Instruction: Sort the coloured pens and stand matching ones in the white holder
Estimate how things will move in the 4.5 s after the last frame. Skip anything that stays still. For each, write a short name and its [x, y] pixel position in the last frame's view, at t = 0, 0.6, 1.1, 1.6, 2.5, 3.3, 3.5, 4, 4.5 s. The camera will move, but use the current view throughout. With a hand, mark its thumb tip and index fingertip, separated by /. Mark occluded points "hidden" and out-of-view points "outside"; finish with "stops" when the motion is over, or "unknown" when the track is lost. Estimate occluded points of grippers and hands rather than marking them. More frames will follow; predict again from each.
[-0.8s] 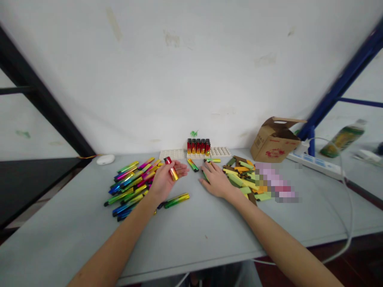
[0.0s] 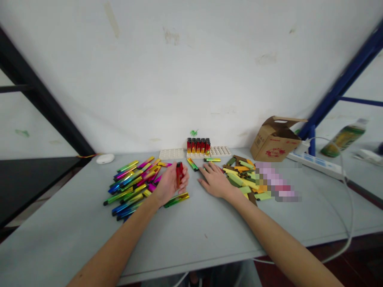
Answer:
red and gold lighter: [180, 175] [175, 173] [174, 172] [173, 172] [174, 173] [177, 174] [176, 175] [175, 177] [182, 184]
left hand: [180, 162]/[184, 174] [176, 161]/[176, 180] [173, 160]/[174, 178] [172, 160]/[174, 177] [173, 163]/[175, 180] [176, 162]/[176, 182] [173, 160]/[180, 179] [176, 162]/[175, 186] [178, 164]/[188, 189]
right hand: [199, 180]/[200, 168] [199, 180]/[200, 168] [199, 180]/[199, 168] [199, 180]/[199, 168] [200, 180]/[199, 169] [200, 180]/[199, 169] [200, 180]/[199, 168] [199, 179]/[199, 168] [187, 183]/[183, 174]

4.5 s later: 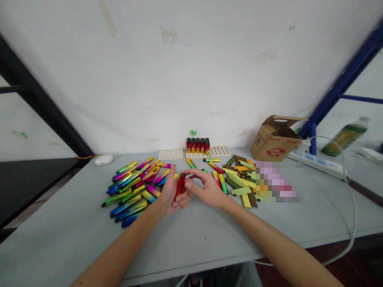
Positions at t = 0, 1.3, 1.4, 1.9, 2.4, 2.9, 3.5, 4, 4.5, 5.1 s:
red and gold lighter: [181, 185] [205, 147] stops
red and gold lighter: hidden hidden hidden hidden hidden hidden [172, 182] [176, 184] [182, 175] [182, 170]
left hand: [177, 165]/[187, 190] [180, 162]/[190, 171] [180, 161]/[190, 171] [182, 163]/[190, 172] [183, 163]/[190, 172] [186, 169]/[189, 172] [171, 167]/[174, 168] [165, 168]/[173, 167] [169, 165]/[174, 165] [185, 169]/[190, 171]
right hand: [186, 184]/[181, 175] [203, 147]/[202, 143] [203, 147]/[201, 142] [203, 147]/[202, 143] [204, 149]/[203, 143] [195, 180]/[191, 172] [193, 182]/[191, 172] [183, 185]/[179, 181] [185, 177]/[184, 184] [191, 168]/[185, 174]

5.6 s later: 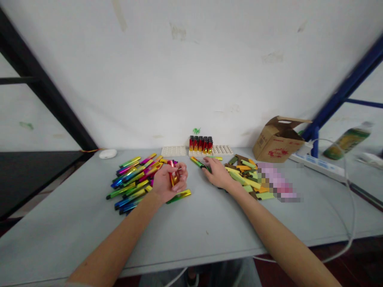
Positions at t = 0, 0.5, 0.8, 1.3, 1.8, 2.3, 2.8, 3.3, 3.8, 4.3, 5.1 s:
red and gold lighter: [174, 173] [180, 171] [183, 172] [179, 169] stops
left hand: [179, 170]/[182, 171] [190, 164]/[194, 170] [186, 166]/[193, 164] [185, 162]/[190, 164] [186, 163]/[188, 165] [187, 162]/[188, 166] [182, 159]/[186, 169] [177, 156]/[179, 174] [176, 158]/[178, 175] [176, 161]/[179, 173] [176, 162]/[178, 174]
right hand: [204, 169]/[203, 161] [203, 170]/[202, 163] [202, 172]/[201, 165] [237, 151]/[200, 156] [214, 153]/[197, 160] [219, 154]/[219, 157] [221, 153]/[223, 160] [205, 163]/[203, 164] [204, 165]/[203, 165] stops

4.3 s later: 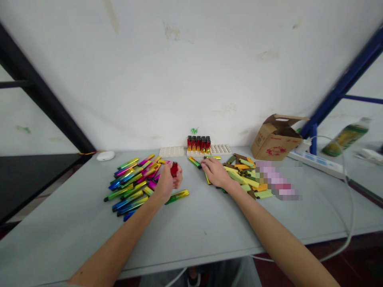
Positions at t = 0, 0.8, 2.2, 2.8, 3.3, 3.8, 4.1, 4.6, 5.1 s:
red and gold lighter: [174, 171] [174, 171] [176, 176] [182, 178] [184, 177] [184, 178] [185, 178] [184, 176] [177, 175]
left hand: [174, 162]/[177, 174] [174, 162]/[176, 175] [178, 167]/[180, 175] [181, 169]/[186, 176] [184, 169]/[187, 181] [184, 170]/[187, 182] [184, 170]/[186, 183] [186, 168]/[187, 182] [179, 164]/[182, 178]
right hand: [202, 164]/[200, 166] [201, 166]/[201, 167] [191, 175]/[186, 175] [189, 171]/[184, 173] [190, 171]/[186, 174] [190, 172]/[184, 175] [190, 173]/[184, 176] [189, 172]/[185, 176] [196, 166]/[193, 169]

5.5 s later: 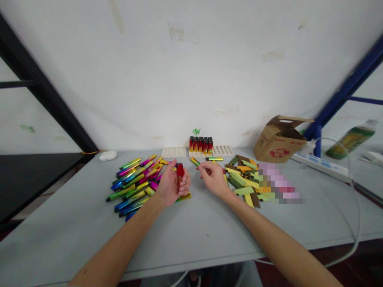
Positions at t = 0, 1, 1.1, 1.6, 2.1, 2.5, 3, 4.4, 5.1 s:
red and gold lighter: [180, 175] [180, 174] [180, 174] [179, 174] [181, 172] [183, 168] [184, 171] [202, 146] [199, 146]
left hand: [178, 159]/[181, 180] [179, 163]/[181, 177] [180, 164]/[181, 177] [179, 163]/[181, 178] [181, 164]/[186, 169] [186, 163]/[190, 164] [189, 171]/[188, 164] [192, 176]/[192, 169] [192, 177]/[194, 171]
right hand: [200, 168]/[197, 171] [201, 166]/[198, 169] [200, 166]/[198, 169] [200, 167]/[197, 170] [199, 167]/[196, 170] [199, 168]/[195, 168] [191, 173]/[191, 171] [201, 145]/[200, 141] [198, 145]/[195, 142]

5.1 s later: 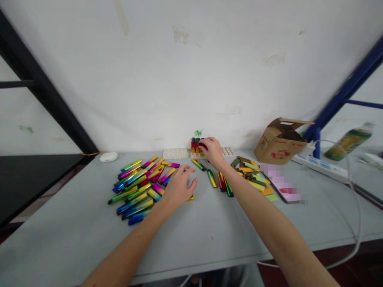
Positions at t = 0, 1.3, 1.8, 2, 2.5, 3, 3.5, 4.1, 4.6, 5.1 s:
red and gold lighter: hidden [220, 168] [220, 168] [220, 167] [216, 170] [206, 174] [206, 172] [195, 176] [196, 178] [193, 177]
green and gold lighter: [191, 199] [191, 199] [192, 186] [194, 185] [193, 184] [193, 184] [193, 184] hidden hidden hidden
left hand: [195, 178]/[196, 172] [188, 175]/[189, 168] [187, 174]/[188, 171] [191, 179]/[190, 175] [193, 180]/[193, 178] [199, 180]/[200, 176] [202, 180]/[201, 179] [200, 180]/[200, 176] [201, 174]/[205, 177] [193, 169]/[196, 179]
right hand: [200, 146]/[197, 143] [202, 183]/[197, 179] [207, 177]/[202, 170] [220, 168]/[217, 168] [216, 170]/[215, 170] [204, 178]/[205, 159] [203, 167]/[198, 168] [208, 166]/[199, 160] [202, 174]/[195, 172] [201, 174]/[196, 172]

